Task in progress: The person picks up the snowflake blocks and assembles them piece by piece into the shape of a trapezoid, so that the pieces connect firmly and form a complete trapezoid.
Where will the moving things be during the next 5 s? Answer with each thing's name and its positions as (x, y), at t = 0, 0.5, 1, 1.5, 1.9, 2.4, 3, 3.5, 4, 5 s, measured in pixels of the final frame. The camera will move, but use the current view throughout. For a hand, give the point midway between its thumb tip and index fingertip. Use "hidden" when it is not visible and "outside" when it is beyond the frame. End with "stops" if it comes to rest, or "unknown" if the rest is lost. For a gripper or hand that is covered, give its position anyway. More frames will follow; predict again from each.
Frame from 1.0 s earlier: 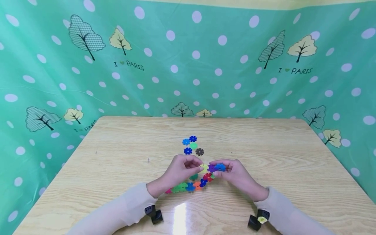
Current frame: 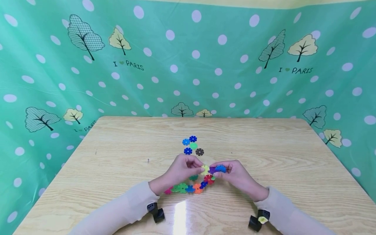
multicolored snowflake block chain: (209, 180) (209, 181) (210, 184) (214, 185) (214, 185) (215, 183) (214, 184) (213, 185) stops
white snowflake block: hidden hidden (179, 159) (179, 159) (179, 159) (179, 160) (175, 159) (188, 164) (198, 170) (202, 171)
left hand: (202, 171) (202, 172) (204, 172) (196, 167) (177, 156) (177, 161) (175, 162) (186, 166) (197, 173) (201, 173)

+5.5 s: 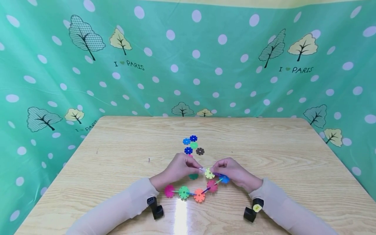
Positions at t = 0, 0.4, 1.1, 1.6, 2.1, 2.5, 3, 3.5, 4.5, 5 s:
teal snowflake block: (189, 167) (189, 167) (189, 167) (189, 167) (190, 167) (189, 167) (184, 166) (182, 166) (194, 170) (198, 171)
left hand: (201, 172) (201, 174) (200, 173) (189, 167) (188, 167) (188, 168) (184, 168) (181, 166) (191, 169) (195, 170)

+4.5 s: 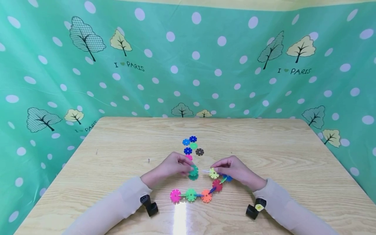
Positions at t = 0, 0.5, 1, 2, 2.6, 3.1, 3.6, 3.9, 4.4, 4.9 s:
multicolored snowflake block chain: (217, 186) (217, 186) (217, 186) (219, 184) (220, 184) (219, 184) (224, 181) stops
yellow snowflake block: (214, 173) (214, 173) (214, 173) hidden (215, 175) (215, 175) (219, 172) stops
white snowflake block: (207, 172) (206, 172) (207, 172) (208, 171) (208, 171) (208, 170) (212, 167) stops
teal snowflake block: (194, 170) (198, 172) (199, 171) (200, 171) (201, 171) (202, 170) (206, 167) (206, 169) stops
left hand: (191, 170) (195, 171) (197, 170) (198, 171) (198, 171) (199, 169) (185, 157) (182, 156) (181, 152) (182, 143)

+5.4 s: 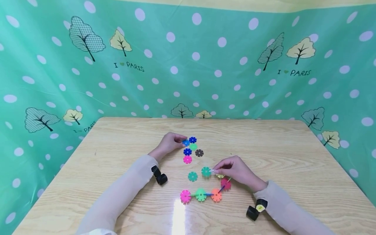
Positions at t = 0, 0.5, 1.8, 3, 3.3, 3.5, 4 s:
light blue snowflake block: (186, 143) (183, 145) (198, 167) (201, 167) stops
left hand: (184, 143) (182, 146) (194, 168) (198, 168) stops

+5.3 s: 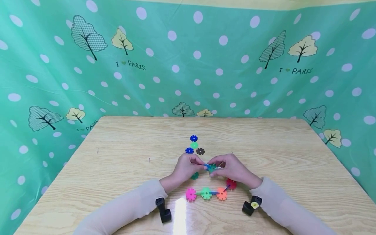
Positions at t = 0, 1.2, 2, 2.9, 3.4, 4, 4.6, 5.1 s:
teal snowflake block: (194, 176) (195, 173) (194, 173) (200, 165) (202, 166) stops
left hand: (204, 168) (193, 175) (193, 174) (198, 165) (201, 166) stops

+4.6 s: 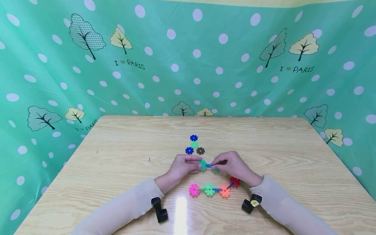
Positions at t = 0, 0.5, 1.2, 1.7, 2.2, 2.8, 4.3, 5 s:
left hand: (199, 163) (200, 163) (200, 163) (201, 163) (201, 164) (202, 163) (186, 158) (189, 165)

